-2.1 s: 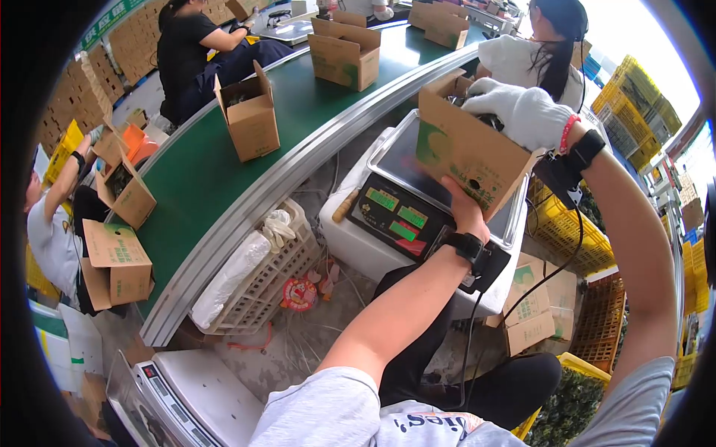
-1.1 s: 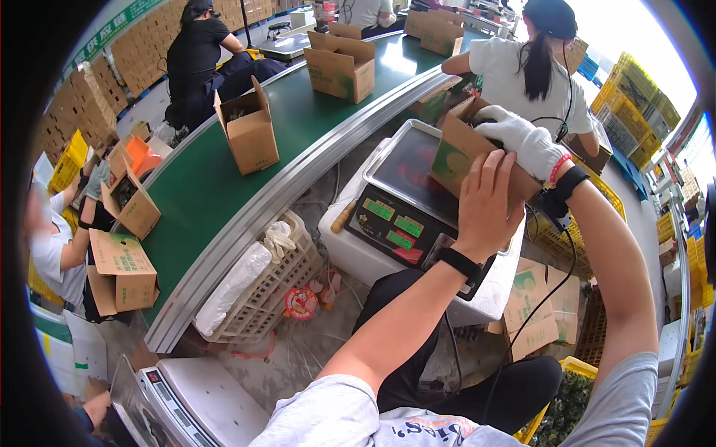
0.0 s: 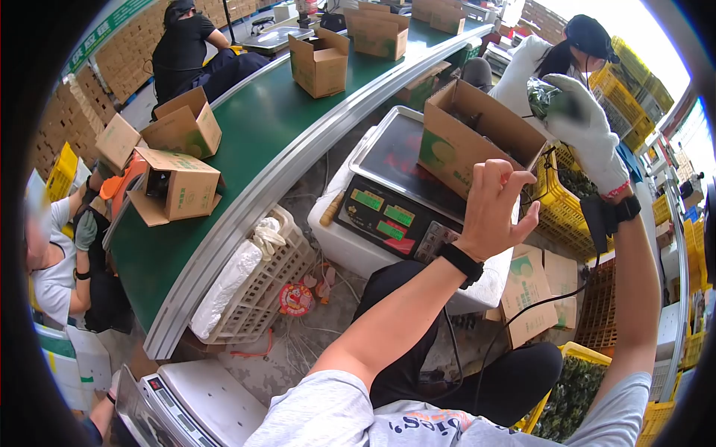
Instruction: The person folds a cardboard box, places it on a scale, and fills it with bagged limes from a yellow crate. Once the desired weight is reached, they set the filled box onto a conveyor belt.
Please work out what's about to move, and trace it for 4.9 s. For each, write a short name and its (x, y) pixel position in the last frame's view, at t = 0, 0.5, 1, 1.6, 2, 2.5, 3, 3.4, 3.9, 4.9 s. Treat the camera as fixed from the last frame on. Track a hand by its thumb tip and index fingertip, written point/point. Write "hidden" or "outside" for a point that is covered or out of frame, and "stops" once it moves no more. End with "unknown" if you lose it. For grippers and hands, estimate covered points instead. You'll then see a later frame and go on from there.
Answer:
bagged limes: (548, 101) (625, 283) hidden hidden hidden hidden hidden hidden hidden hidden
bagged limes: hidden hidden hidden (497, 127) (594, 144) (623, 320) hidden hidden hidden hidden
bagged limes: hidden hidden hidden hidden hidden hidden hidden (564, 391) (594, 163) hidden
left hand: (532, 203)/(528, 178) (526, 203)/(521, 184) (543, 227)/(544, 224) (540, 223)/(537, 221) (544, 226)/(540, 223) (536, 222)/(536, 217) (537, 215)/(533, 213) (541, 218)/(539, 216) (551, 244)/(549, 240) (554, 246)/(551, 241)
right hand: (555, 122)/(549, 82) (625, 299)/(625, 269) (554, 159)/(541, 131) (509, 145)/(490, 115) (602, 168)/(592, 119) (617, 339)/(625, 305) (561, 395)/(575, 391) (562, 389)/(568, 391) (599, 183)/(603, 148) (561, 171)/(565, 143)

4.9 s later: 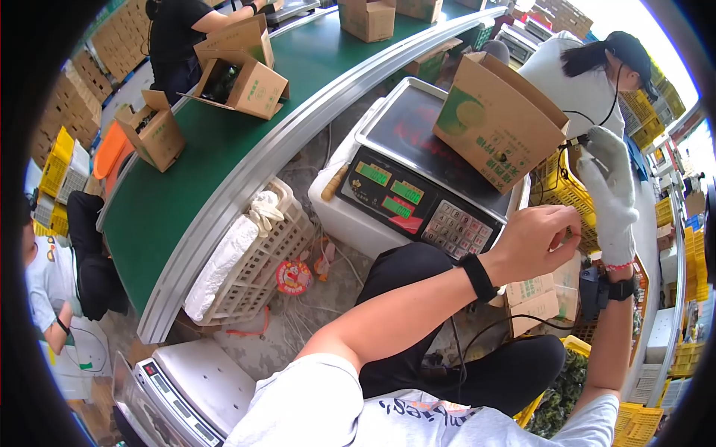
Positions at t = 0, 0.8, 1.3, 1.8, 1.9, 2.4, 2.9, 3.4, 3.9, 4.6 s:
cardboard box with green print: (498, 121) (497, 132) (494, 128) (495, 134) (498, 134) (285, 132) (186, 139) (196, 122) (198, 122) (228, 110)
open cardboard box of limes: (244, 87) (244, 87) (244, 87) (244, 87) (244, 87) (244, 87) (244, 87) (244, 87) (244, 65) (269, 75)
left hand: (576, 240)/(573, 235) (483, 82)/(484, 92) (460, 47)/(466, 64) (476, 94)/(474, 113) (476, 94)/(474, 117) (216, 152)/(262, 136) (157, 167)/(183, 169) (201, 127)/(190, 172) (193, 138)/(183, 154) (223, 115)/(195, 139)
right hand: (587, 161)/(593, 132) (524, 175)/(526, 143) (568, 136)/(572, 132) (539, 161)/(539, 151) (545, 163)/(542, 149) (542, 203)/(531, 168) (550, 237)/(541, 221) (522, 209)/(521, 187) (239, 92)/(251, 67) (529, 154)/(521, 136)

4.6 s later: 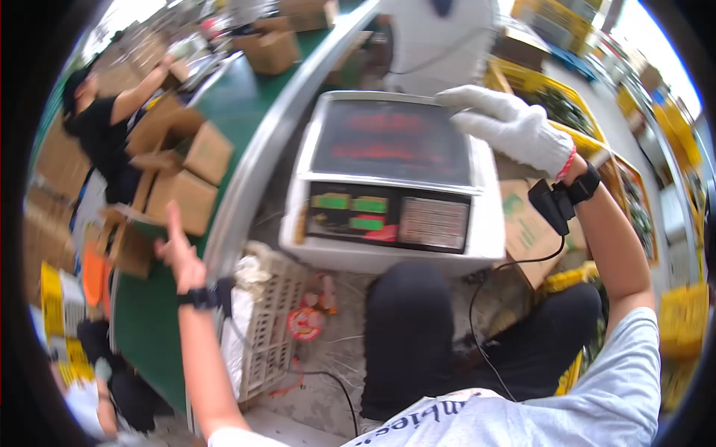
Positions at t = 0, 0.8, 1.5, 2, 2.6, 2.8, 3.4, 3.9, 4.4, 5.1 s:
cardboard box with green print: (528, 232) (529, 232) (568, 193) (583, 208) (579, 223) (585, 220) (564, 227) (563, 225) (568, 225) (564, 230)
left hand: (173, 208)/(160, 238) (541, 205)/(533, 210) (538, 186)/(518, 178) (543, 156)/(547, 176) (565, 194)/(562, 198) (572, 200)/(568, 197) (549, 197)/(546, 192) (552, 214)/(543, 200) (569, 219)/(571, 191) (557, 254)/(577, 211)
right hand: (464, 121)/(450, 106) (552, 236)/(570, 238) (604, 195)/(601, 188) (630, 211)/(632, 199) (631, 217)/(626, 202) (630, 216)/(628, 198) (592, 232)/(594, 207) (603, 222)/(600, 225) (580, 234)/(591, 226) (591, 248)/(596, 227)

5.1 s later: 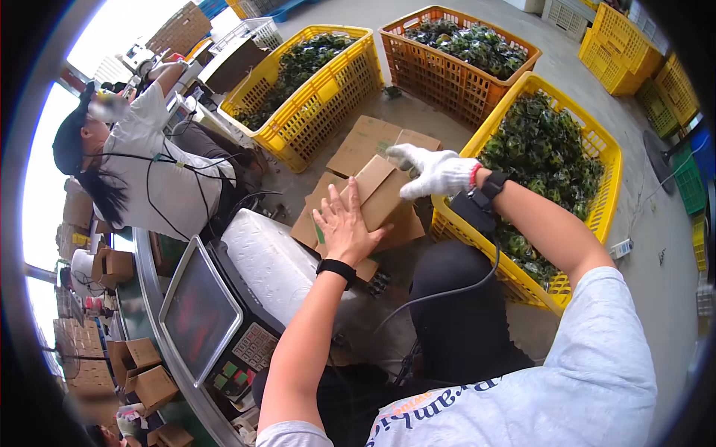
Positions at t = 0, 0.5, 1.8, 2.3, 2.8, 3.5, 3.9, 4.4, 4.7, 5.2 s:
cardboard box with green print: (371, 196) (447, 140) (520, 174) (415, 153) (358, 209) (277, 300) (141, 345) (157, 332) (160, 346) (162, 361)
bagged limes: hidden (557, 212) hidden (406, 163) (383, 195) hidden hidden hidden hidden hidden
bagged limes: hidden hidden hidden hidden (521, 200) (417, 146) (104, 344) hidden hidden hidden
left hand: (386, 229)/(351, 177) (422, 141)/(377, 97) (492, 145)/(487, 160) (345, 184)/(386, 183) (317, 236)/(355, 228) (267, 305)/(289, 277) (164, 368)/(157, 335) (181, 359)/(182, 329) (183, 348)/(195, 326) (181, 338)/(204, 336)
right hand: (403, 191)/(395, 152) (553, 206)/(572, 210) (549, 158)/(531, 157) (537, 168)/(556, 157) (521, 217)/(522, 183) (427, 186)/(394, 111) (127, 350)/(107, 354) (132, 343)/(120, 342) (140, 341)/(131, 344) (153, 341)/(146, 347)

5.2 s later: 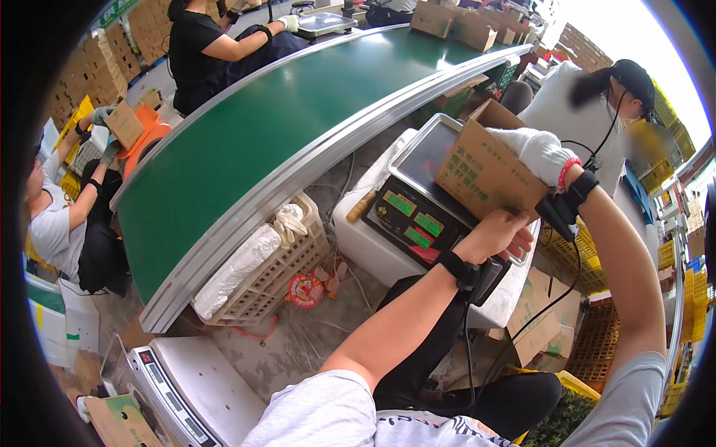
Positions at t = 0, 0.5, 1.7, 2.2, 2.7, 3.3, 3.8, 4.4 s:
left hand: (527, 211)/(528, 240) (573, 291)/(555, 295) (571, 312)/(563, 308) (562, 292)/(554, 292) (562, 296)/(553, 294) (569, 272)/(563, 235) (569, 267)/(562, 232) (569, 266)/(562, 242)
right hand: (506, 155)/(484, 130) (547, 108)/(537, 67) (621, 326)/(628, 298) (518, 169)/(506, 150) (517, 158)/(504, 139) (530, 149)/(513, 137) (518, 163)/(496, 154) (536, 172)/(530, 168)

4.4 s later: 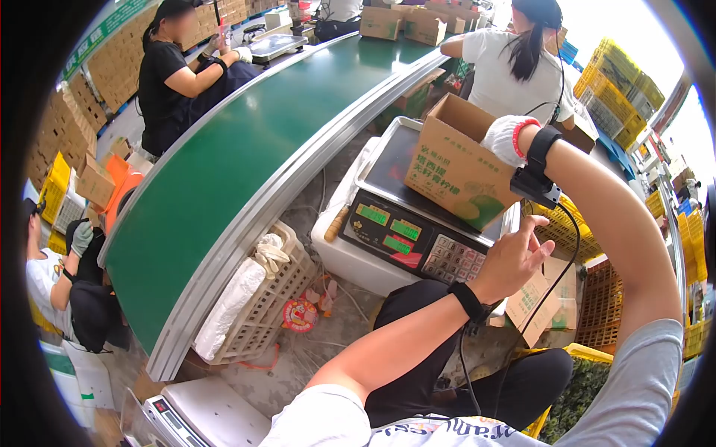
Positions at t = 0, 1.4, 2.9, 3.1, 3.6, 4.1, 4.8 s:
left hand: (553, 245)/(542, 222) (548, 242)/(537, 221) (431, 146)/(405, 106) (448, 144)/(431, 113) (414, 107)/(423, 120) (424, 147)/(429, 139) (419, 127)/(418, 153)
right hand: (503, 157)/(497, 154) (548, 99)/(545, 102) (508, 197)/(537, 158) (498, 197)/(518, 160) (511, 182)/(506, 172) (499, 210)/(495, 179) (513, 193)/(510, 163)

